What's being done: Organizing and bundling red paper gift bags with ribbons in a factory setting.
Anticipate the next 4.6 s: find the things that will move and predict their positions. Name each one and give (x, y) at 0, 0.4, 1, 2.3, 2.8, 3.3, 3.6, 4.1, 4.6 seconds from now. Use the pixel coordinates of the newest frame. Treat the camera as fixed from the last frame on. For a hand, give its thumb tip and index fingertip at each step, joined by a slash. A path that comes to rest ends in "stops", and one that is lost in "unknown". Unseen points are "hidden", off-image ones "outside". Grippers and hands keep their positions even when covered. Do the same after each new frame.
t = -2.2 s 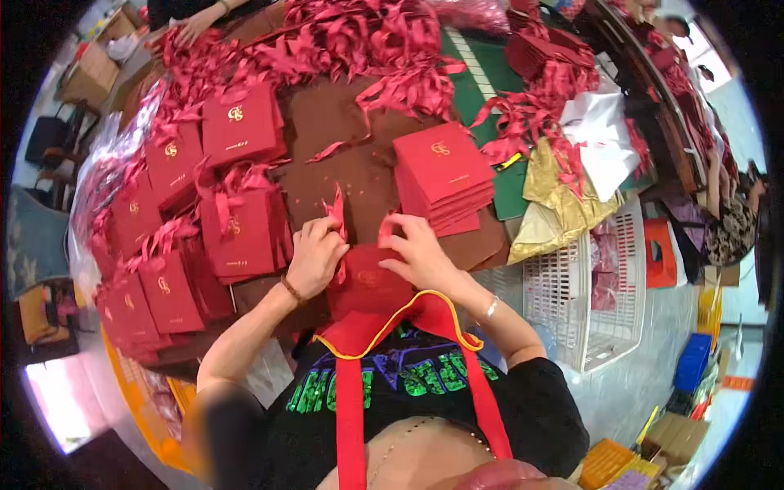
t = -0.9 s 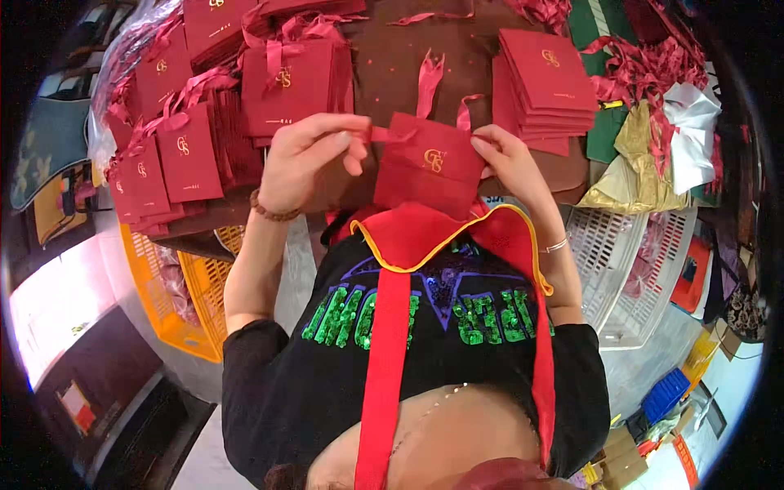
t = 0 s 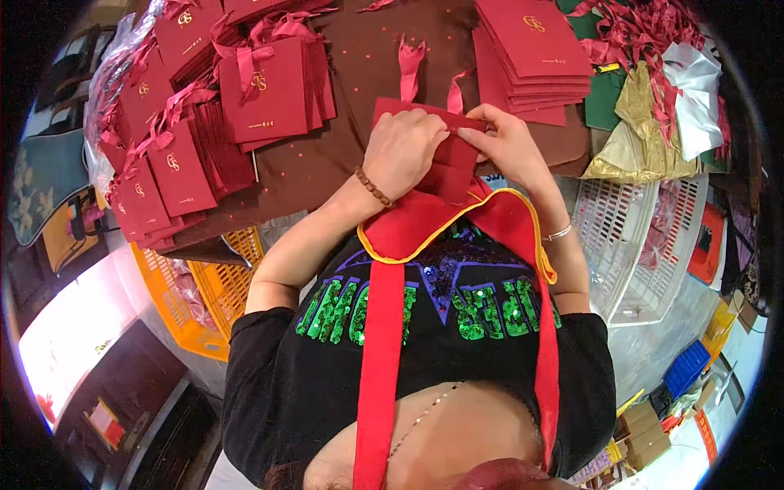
left hand: (443, 135)/(440, 129) (447, 129)/(433, 131) (441, 119)/(432, 120) (441, 124)/(439, 123) (446, 123)/(449, 122) (444, 126)/(447, 104) (443, 130)/(442, 129) (437, 125)/(446, 105) (447, 123)/(453, 108)
right hand: (462, 133)/(464, 127) (462, 132)/(462, 122) (454, 124)/(456, 113) (462, 125)/(457, 125) (468, 129)/(463, 124) (467, 130)/(462, 122) (460, 136)/(455, 122) (457, 130)/(454, 116) (458, 131)/(460, 116)

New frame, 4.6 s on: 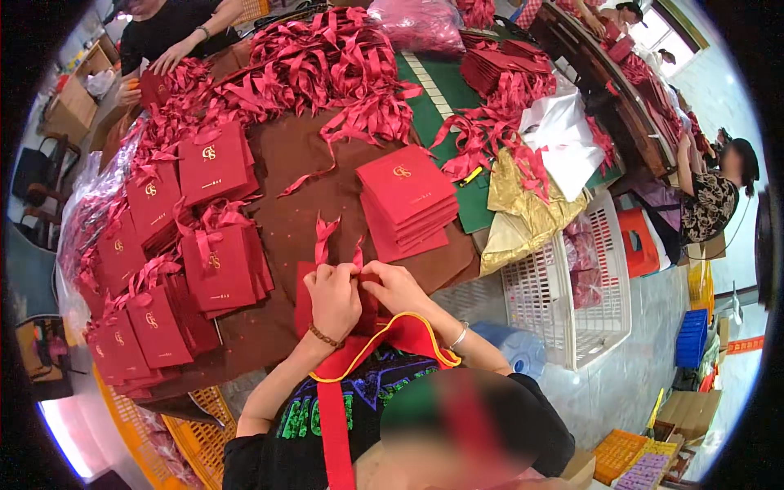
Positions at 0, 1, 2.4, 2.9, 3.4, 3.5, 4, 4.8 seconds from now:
red gift bag with ribbon handles: (358, 304) (321, 318) (325, 318) (324, 315) (320, 275) (322, 285) (269, 286) (216, 274)
left hand: (354, 280)/(355, 267) (334, 280)/(328, 285) (318, 243)/(319, 250) (303, 208)/(308, 209) (287, 258)/(270, 236) (304, 285)/(298, 256) (258, 325)/(241, 270) (336, 225)/(312, 210)
right hand: (364, 284)/(364, 271) (333, 304)/(348, 284) (348, 305)/(350, 295) (349, 299)/(347, 282) (354, 265)/(360, 225) (354, 266)/(355, 232) (343, 246)/(337, 226) (444, 209)/(447, 200)

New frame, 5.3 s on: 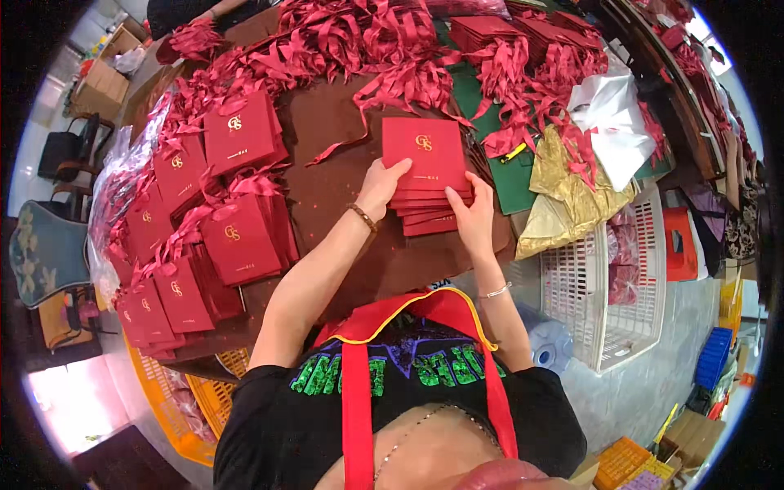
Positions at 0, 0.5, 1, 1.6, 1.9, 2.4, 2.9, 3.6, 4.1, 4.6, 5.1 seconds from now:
stack of red bags without handles: (424, 165) (429, 186) (440, 198) (428, 177) (416, 163) (233, 34) (148, 89) (149, 140) hidden hidden hidden
left hand: (409, 159)/(408, 157) (410, 200)/(389, 168) (431, 216)/(403, 173) (422, 188)/(394, 167) (415, 186)/(389, 163) (239, 49)/(237, 38) (150, 92)/(145, 104) (151, 140)/(135, 174) (142, 166)/(145, 168) (253, 265)/(250, 236) (269, 260)/(227, 252)
right hand: (451, 191)/(470, 174) (448, 199)/(461, 170) (453, 200)/(470, 168) (443, 184)/(451, 155) (433, 166)/(444, 136) (411, 164)/(411, 149) (414, 184)/(411, 179) (425, 195)/(421, 189) (382, 171)/(381, 165) (271, 124)/(288, 114) (274, 185)/(288, 174)

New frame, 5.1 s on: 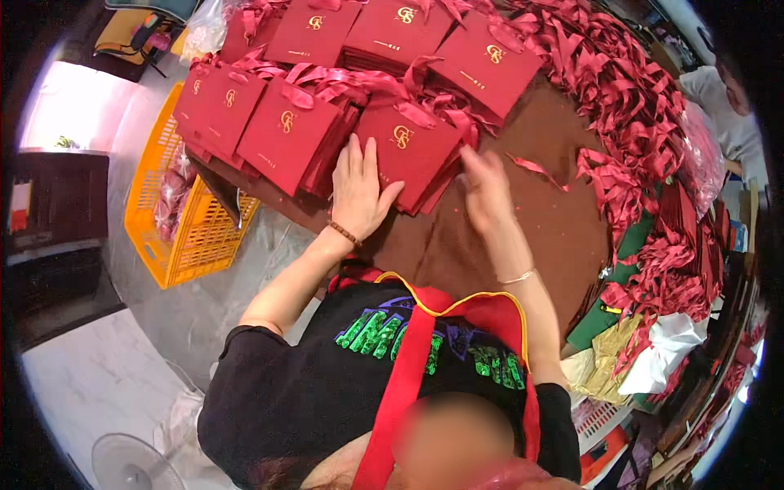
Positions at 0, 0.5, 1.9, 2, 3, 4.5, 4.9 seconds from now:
stack of red bags with ribbons: (408, 154) (424, 165) outside outside outside stops
stack of red bags with ribbons: (486, 66) (486, 66) (486, 66) (486, 66) (478, 65) (579, 228) (573, 212)
left hand: (398, 187)/(371, 142) (398, 190)/(389, 153) outside outside (440, 19)/(437, 10) (524, 202)/(583, 183) (535, 215)/(592, 167)
right hand: (474, 144)/(483, 141) (438, 158)/(456, 141) (487, 207)/(499, 197) (487, 209)/(499, 199) (496, 65)/(493, 66) (614, 262)/(631, 247) (604, 214)/(615, 195)

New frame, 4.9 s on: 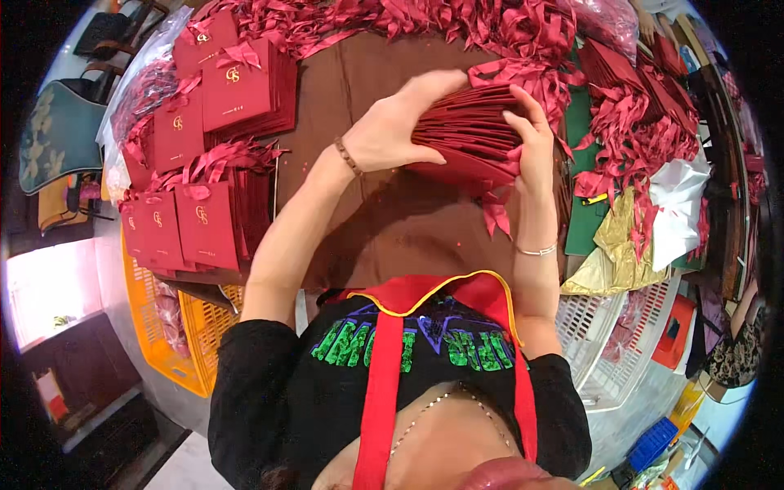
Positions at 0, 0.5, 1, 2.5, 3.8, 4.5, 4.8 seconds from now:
stack of red bags with ribbons: (467, 132) (457, 141) (465, 146) (468, 147) (485, 158) (489, 168) (483, 166)
left hand: (439, 158)/(456, 78) (445, 159)/(403, 80) (452, 152)/(414, 78) (452, 153)/(429, 112) (469, 171)/(472, 104) (472, 167)/(503, 135) (468, 163)/(496, 134)
right hand: (513, 112)/(517, 87) (519, 120)/(514, 100) (533, 132)/(510, 111) (521, 179)/(525, 162) (488, 182)/(520, 144) (481, 199)/(531, 126) (467, 202)/(519, 143)

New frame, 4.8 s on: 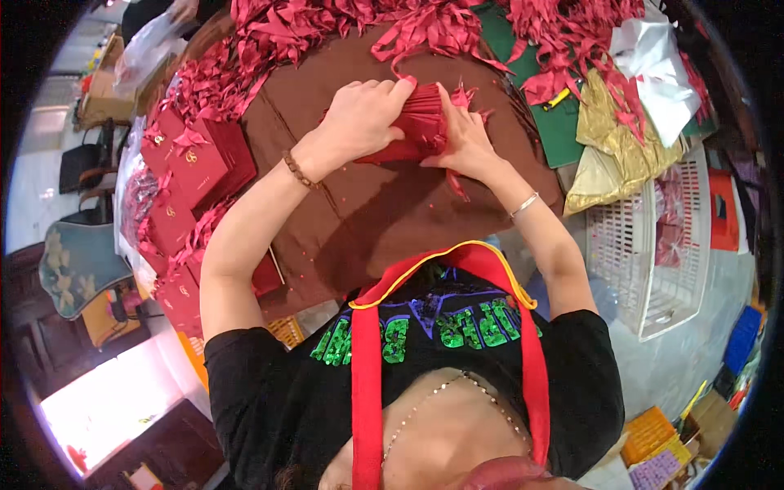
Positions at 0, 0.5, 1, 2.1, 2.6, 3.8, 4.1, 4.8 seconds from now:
stack of red bags with ribbons: (410, 125) (395, 119) (388, 114) (381, 123) (377, 140) (383, 137) (376, 132) (395, 136)
left hand: (397, 130)/(402, 90) (384, 125)/(392, 97) (392, 119)/(386, 87) (310, 125)/(324, 110) (331, 150)/(332, 126) (348, 161)/(334, 134) (353, 169)/(324, 128) (217, 124)/(216, 116)
right hand: (427, 164)/(441, 86) (428, 132)/(432, 117) (435, 123)/(438, 112) (428, 119)/(395, 83) (441, 121)/(397, 89) (440, 123)/(399, 90) (435, 116)/(394, 85) (449, 118)/(412, 93)

